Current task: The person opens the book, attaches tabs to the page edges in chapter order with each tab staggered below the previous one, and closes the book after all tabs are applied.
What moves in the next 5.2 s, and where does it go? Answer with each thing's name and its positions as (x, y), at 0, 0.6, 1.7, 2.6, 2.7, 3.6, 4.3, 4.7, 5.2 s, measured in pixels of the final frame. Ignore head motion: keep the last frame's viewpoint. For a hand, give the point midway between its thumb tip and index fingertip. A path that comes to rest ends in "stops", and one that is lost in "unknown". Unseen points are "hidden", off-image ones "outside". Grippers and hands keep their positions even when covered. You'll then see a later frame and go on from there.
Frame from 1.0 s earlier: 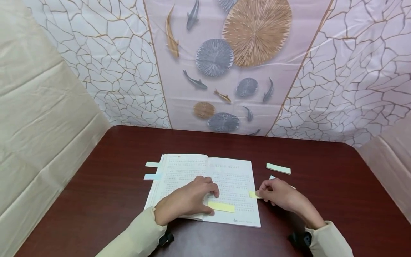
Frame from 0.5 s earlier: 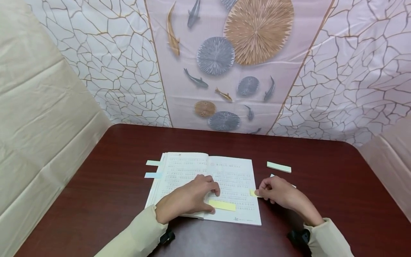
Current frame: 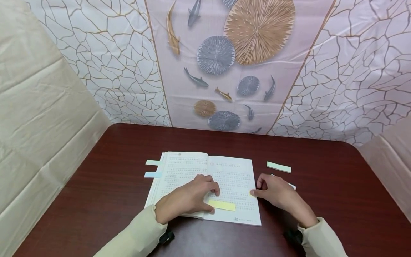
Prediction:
illustrated paperback book: (206, 188) (206, 188) (206, 188) (206, 188) (206, 188) (206, 188) (204, 185) (214, 186) (228, 187)
yellow sticky tab with writing: (254, 193) hidden (264, 203) stops
yellow sticky tab pad: (222, 206) (222, 206) (219, 205) (279, 205) (288, 206) (300, 209) (300, 209) (300, 209) hidden
left hand: (219, 204) (219, 204) (219, 193) (216, 195) (215, 196) (200, 203) (175, 187) (194, 187) (230, 200)
right hand: (258, 191) (256, 190) (225, 207) (283, 205) (290, 206) (252, 194) (248, 195) (247, 194) (255, 190)

